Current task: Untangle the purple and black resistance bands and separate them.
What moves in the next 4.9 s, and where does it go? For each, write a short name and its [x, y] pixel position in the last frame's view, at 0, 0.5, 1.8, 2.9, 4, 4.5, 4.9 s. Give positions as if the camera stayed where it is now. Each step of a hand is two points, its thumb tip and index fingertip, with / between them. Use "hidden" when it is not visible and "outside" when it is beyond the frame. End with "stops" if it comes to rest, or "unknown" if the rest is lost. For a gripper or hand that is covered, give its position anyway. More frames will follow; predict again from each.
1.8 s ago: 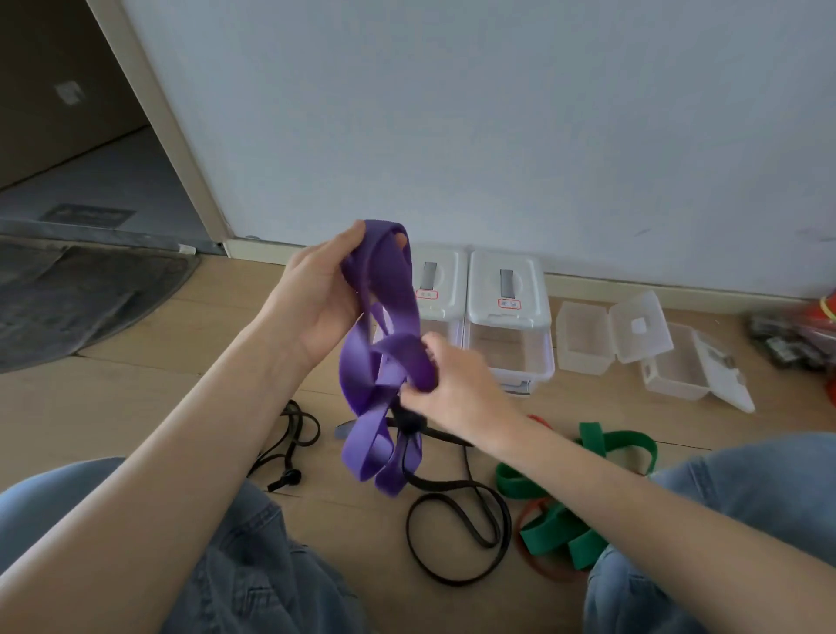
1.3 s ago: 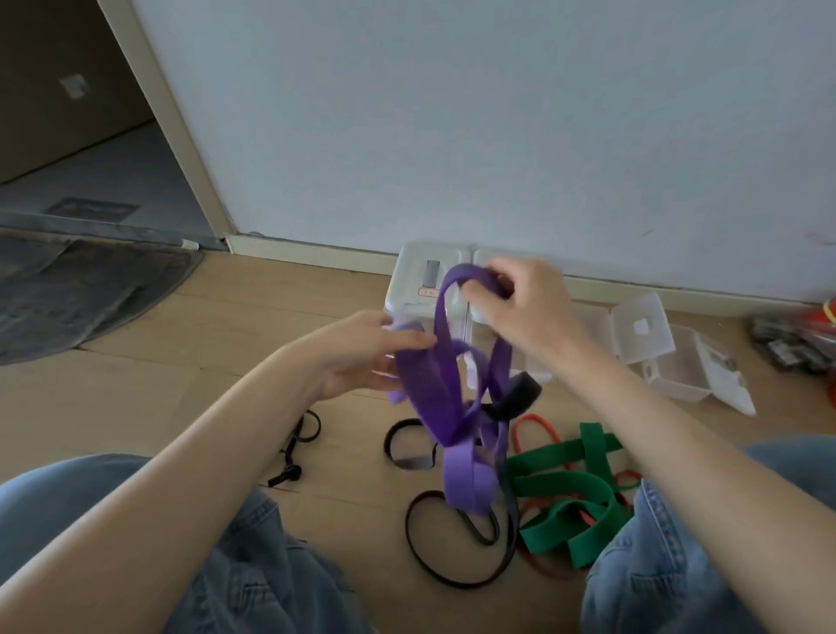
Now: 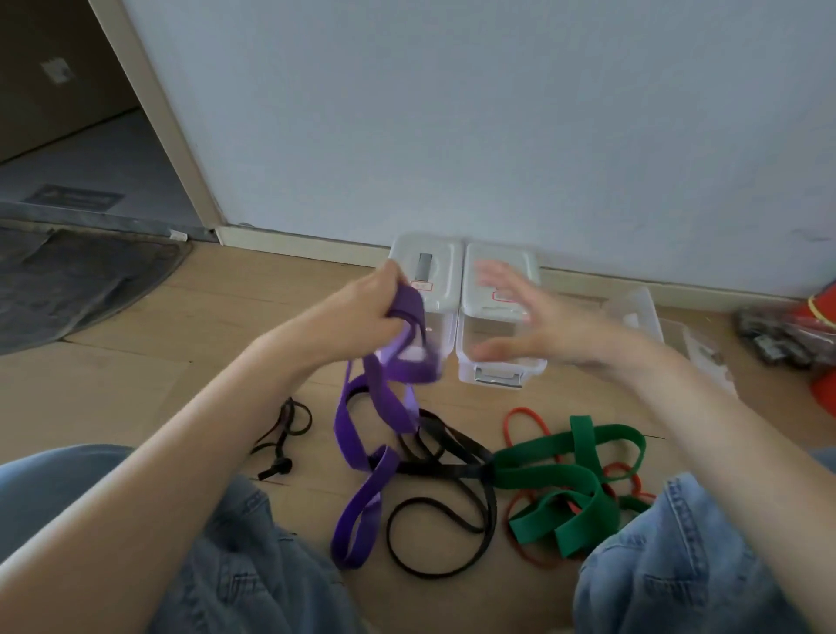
purple resistance band: [381, 392] [421, 339] [393, 359] [436, 320] [477, 362] [530, 358] [431, 339]
wide black resistance band: [444, 481] [444, 481] [444, 481] [403, 481] [386, 443] [388, 438] [351, 385]
left hand: [394, 310]/[402, 290] [404, 383]/[401, 376] [411, 284]/[416, 271] [427, 407]/[429, 392] [423, 336]/[434, 285] [420, 342]/[412, 346] [356, 222]/[359, 254]
right hand: [458, 362]/[460, 274] [511, 236]/[519, 231] [450, 328]/[451, 321] [493, 254]/[507, 258] [462, 310]/[451, 297] [544, 263]/[535, 257] [515, 316]/[499, 317]

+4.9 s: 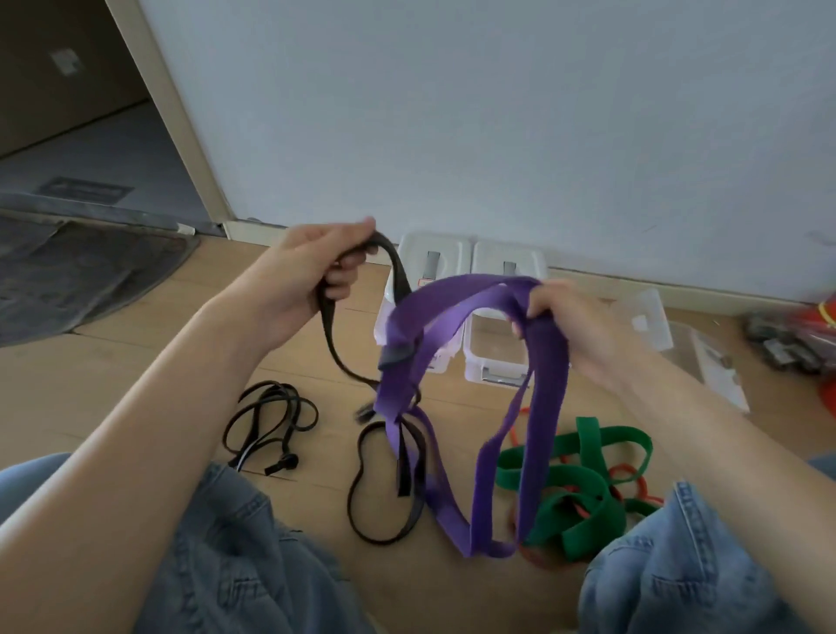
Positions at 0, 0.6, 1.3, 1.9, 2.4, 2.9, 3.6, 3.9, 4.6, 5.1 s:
purple resistance band: [451, 340] [495, 392] [505, 376] [437, 500] stops
wide black resistance band: [372, 386] [378, 365] [438, 376] [397, 383] [476, 380] [389, 357] [387, 374] [430, 370] [435, 356] [393, 359]
left hand: [374, 220]/[377, 252] [422, 225]/[436, 229] [378, 308]/[376, 324] [455, 295]/[450, 258] [487, 352]/[498, 334] [456, 189]/[452, 220] [457, 241]/[466, 275] [434, 377]/[432, 380] [485, 288]/[482, 263] [409, 268]/[411, 254]
right hand: [530, 317]/[513, 318] [452, 358]/[445, 298] [535, 262]/[552, 276] [467, 283]/[454, 286] [493, 289]/[496, 283] [471, 355]/[456, 298] [467, 354]/[463, 282] [529, 235]/[529, 236] [457, 262]/[455, 276] [525, 373]/[507, 321]

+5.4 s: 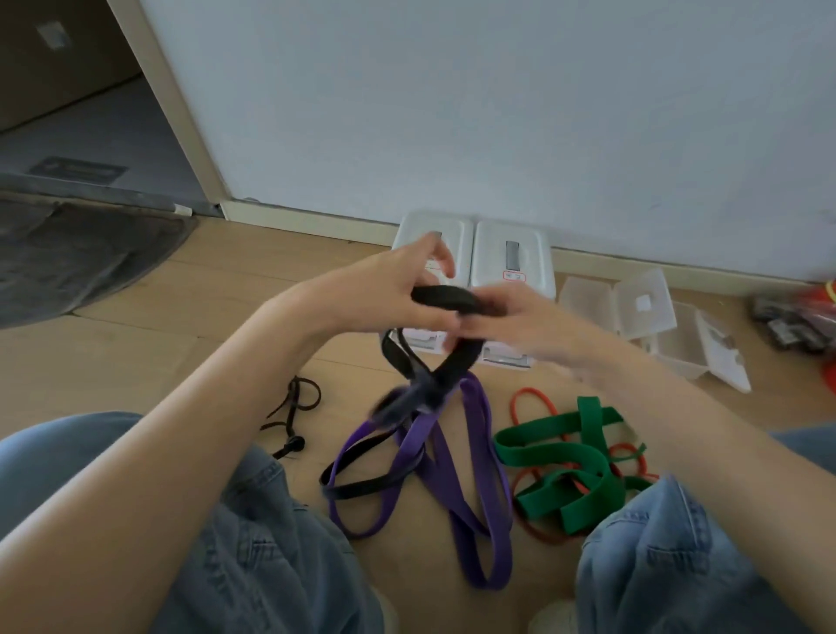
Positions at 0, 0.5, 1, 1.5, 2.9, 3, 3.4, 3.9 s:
wide black resistance band: [425, 366] [421, 321] [454, 336] [476, 347] [485, 328] [502, 336] [454, 273] [246, 222]
left hand: [464, 317]/[462, 277] [407, 244]/[401, 235] [435, 329]/[438, 318] [445, 271]/[465, 227] [484, 304]/[473, 268] [483, 339]/[476, 302] [477, 318]/[484, 298] [279, 259]/[262, 216]
right hand: [441, 330]/[430, 317] [520, 247]/[523, 252] [471, 241]/[477, 241] [459, 352]/[435, 288] [475, 244]/[477, 245] [484, 245]/[479, 234] [438, 157]/[452, 142] [298, 180]/[295, 170]

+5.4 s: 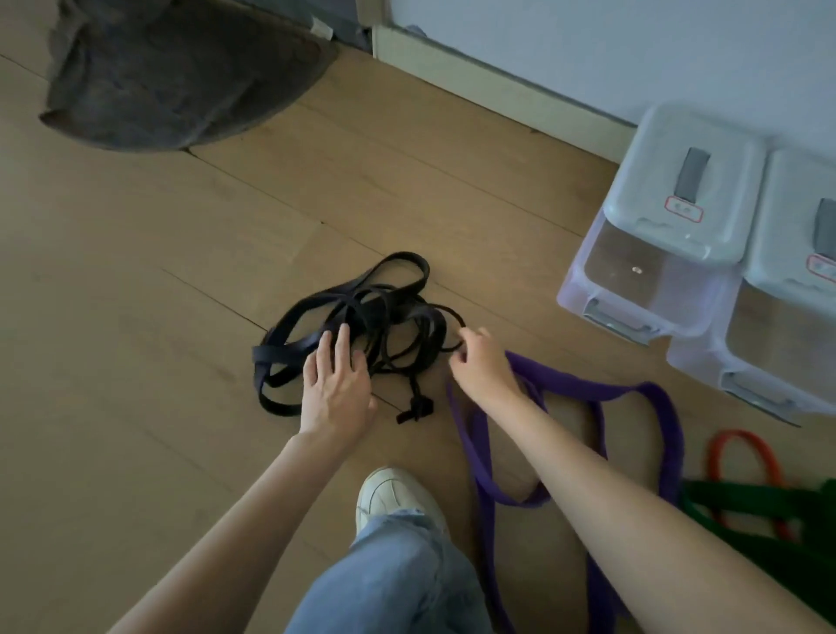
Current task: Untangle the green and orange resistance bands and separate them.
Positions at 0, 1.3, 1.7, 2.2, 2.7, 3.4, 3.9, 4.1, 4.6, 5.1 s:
purple resistance band: [549, 457] [580, 454] [618, 465] [756, 551] hidden hidden hidden hidden hidden hidden
wide black resistance band: [333, 320] [533, 405] stops
green resistance band: [777, 536] [777, 536] [777, 536] [777, 536] outside hidden hidden hidden hidden hidden
orange resistance band: [745, 464] [745, 464] [745, 464] [745, 464] [745, 464] [745, 464] outside outside [820, 631] [742, 608]
left hand: [367, 385]/[356, 336] [566, 407]/[539, 347] [536, 399]/[522, 355] [662, 454]/[664, 414] outside outside unknown
right hand: [454, 352]/[458, 331] [594, 401]/[607, 407] [652, 416]/[660, 414] [690, 496]/[690, 483] outside/[800, 608] unknown

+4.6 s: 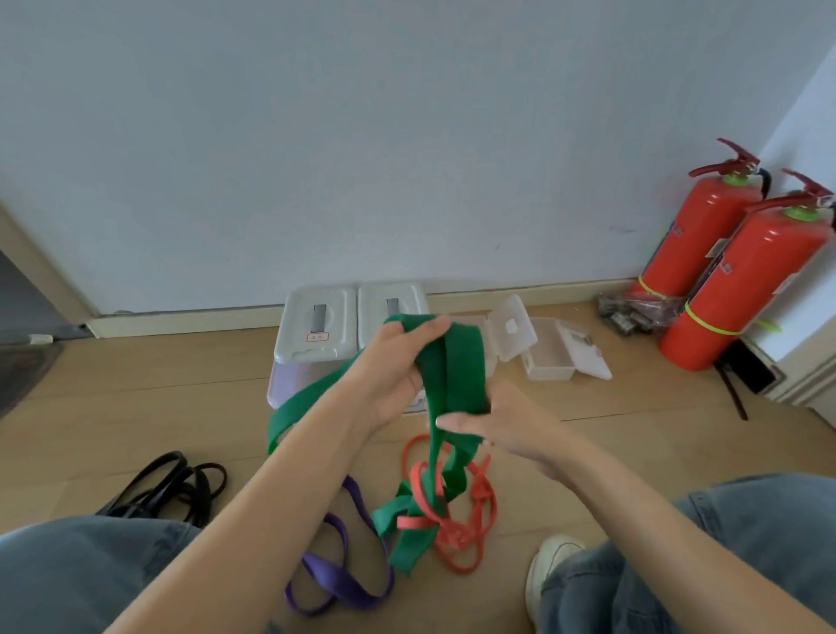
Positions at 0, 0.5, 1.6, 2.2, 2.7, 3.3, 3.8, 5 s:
green resistance band: [444, 405] [475, 456] [438, 401] [447, 458] [438, 487] [434, 445] [437, 488] [447, 471]
orange resistance band: [451, 507] [425, 526] [423, 490] [455, 521] [437, 470] [464, 375] [474, 429] [493, 409]
left hand: [448, 317]/[462, 327] [474, 374]/[481, 386] [408, 311]/[436, 329] [441, 380]/[447, 379] [447, 436]/[425, 366] [489, 309]/[490, 319] [490, 398]/[494, 398] [438, 455]/[425, 389]
right hand: [432, 422]/[428, 407] [459, 433]/[448, 423] [451, 404]/[450, 411] [527, 397]/[546, 407] [489, 367]/[496, 380] [505, 402]/[512, 349] [499, 317]/[491, 329] [507, 333]/[501, 342]

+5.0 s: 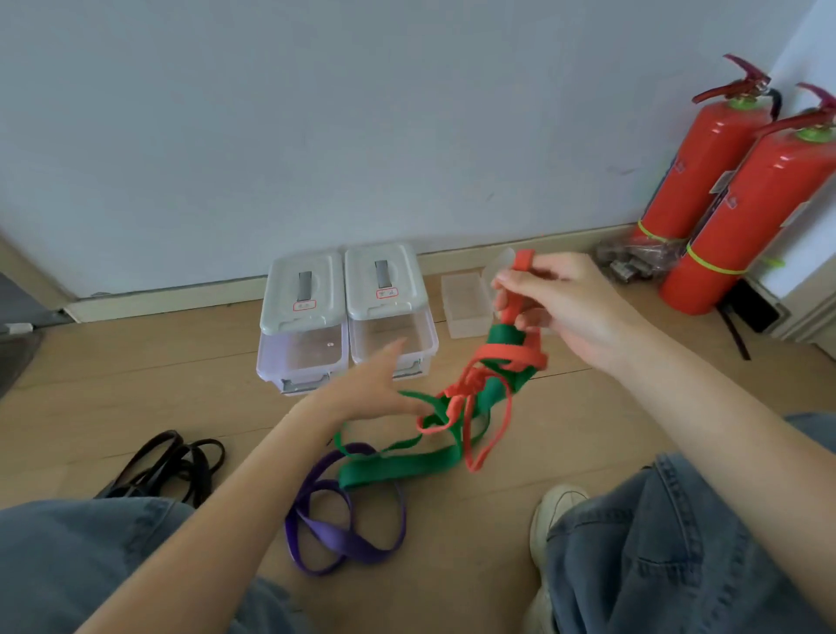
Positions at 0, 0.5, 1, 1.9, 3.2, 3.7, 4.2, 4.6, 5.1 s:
green resistance band: [438, 429] [444, 377] [482, 397] [442, 424] [415, 472] [397, 466] [400, 427] [388, 445] [407, 495]
orange resistance band: [490, 366] [444, 370] [462, 404] [407, 399] [440, 372] [442, 409] [460, 400] [419, 391] [444, 377]
left hand: [431, 414]/[415, 348] [437, 314]/[454, 327] [400, 445]/[415, 373] [432, 316]/[421, 302] [392, 289]/[400, 281] [424, 368]/[454, 330] [389, 309]/[418, 318] [402, 302]/[414, 306] [443, 403]/[444, 412]
right hand: [496, 278]/[490, 288] [479, 263]/[451, 331] [497, 290]/[498, 293] [452, 319]/[451, 308] [432, 352]/[433, 350] [474, 297]/[506, 318] [462, 317]/[451, 294] [469, 299]/[431, 289] [492, 254]/[492, 237]

